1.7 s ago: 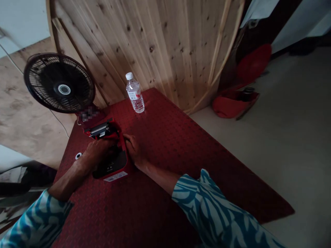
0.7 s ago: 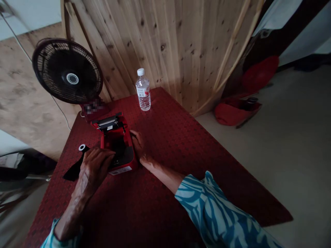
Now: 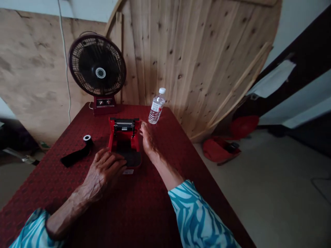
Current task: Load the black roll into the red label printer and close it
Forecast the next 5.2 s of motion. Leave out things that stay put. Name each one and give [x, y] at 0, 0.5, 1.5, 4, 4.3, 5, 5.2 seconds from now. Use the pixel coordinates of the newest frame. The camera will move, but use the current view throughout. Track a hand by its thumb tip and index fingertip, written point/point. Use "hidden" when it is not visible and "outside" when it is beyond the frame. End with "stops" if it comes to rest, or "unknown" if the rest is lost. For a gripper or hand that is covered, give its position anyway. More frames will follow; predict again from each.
left hand: [123, 165]/[127, 165] [121, 167]/[126, 166] [106, 153]/[106, 141] [108, 153]/[112, 142] [109, 152]/[113, 142] [121, 144]/[126, 145] [122, 144]/[127, 144]
right hand: [142, 124]/[137, 121] [139, 142]/[139, 138] [141, 143]/[138, 139] [139, 141]/[136, 136] stops

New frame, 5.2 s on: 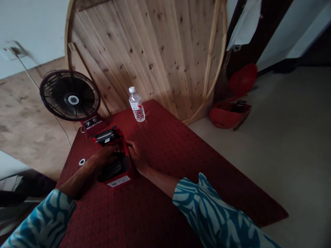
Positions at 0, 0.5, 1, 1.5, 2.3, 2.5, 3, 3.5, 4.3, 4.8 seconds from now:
black roll with white core: hidden [84, 148] [97, 151] stops
black roll with white core: [83, 163] [83, 163] [83, 163] [84, 164] [115, 151] hidden hidden hidden hidden hidden
left hand: [115, 156]/[121, 154] [86, 149]/[85, 145] [95, 150]/[93, 146] [86, 167]/[87, 163] [113, 156]/[114, 150] [113, 157]/[118, 152] [105, 167]/[108, 158] [108, 174]/[112, 173] [112, 182]/[114, 177] [110, 182]/[106, 167]
right hand: [129, 147]/[124, 143] [130, 147]/[126, 142] [130, 147]/[126, 142] [130, 146]/[126, 142] [130, 147]/[125, 142] [130, 147]/[125, 142] [130, 146]/[125, 142] [130, 147]/[125, 142] [125, 137]/[123, 143] [128, 147]/[126, 145]

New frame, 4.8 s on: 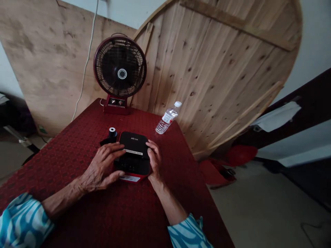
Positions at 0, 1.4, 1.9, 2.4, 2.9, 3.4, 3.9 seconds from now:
left hand: [122, 172]/[126, 155] [118, 155]/[119, 144] [119, 156]/[120, 144] [118, 153]/[121, 144] [128, 150]/[133, 151] [130, 151]/[138, 147] [100, 127]/[101, 117]

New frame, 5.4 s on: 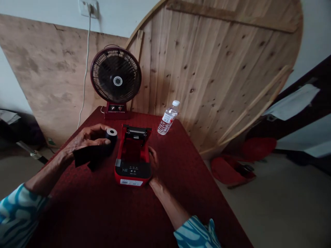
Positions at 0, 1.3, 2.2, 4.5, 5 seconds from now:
left hand: [110, 142]/[113, 135] [133, 167]/[135, 161] [131, 175]/[136, 168] [118, 155]/[122, 148] [119, 158]/[121, 147]
right hand: [149, 152]/[146, 147] [149, 152]/[146, 147] [157, 133]/[151, 129] [151, 150]/[147, 146] [150, 151]/[146, 147]

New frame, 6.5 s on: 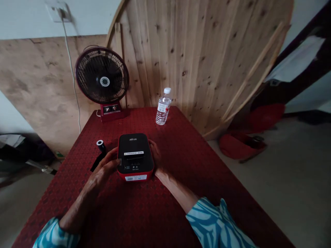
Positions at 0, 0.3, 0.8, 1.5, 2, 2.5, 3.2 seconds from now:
red label printer with black lid: [135, 156] [133, 156] [133, 152] [129, 152] [131, 153] stops
black roll with white core: hidden hidden hidden hidden [135, 143] [109, 132] [112, 136]
left hand: [120, 159]/[121, 148] [121, 157]/[121, 146] [120, 157]/[119, 146] [134, 147]/[137, 148] [133, 146]/[136, 137] [111, 134]/[107, 130] [102, 146]/[100, 140]

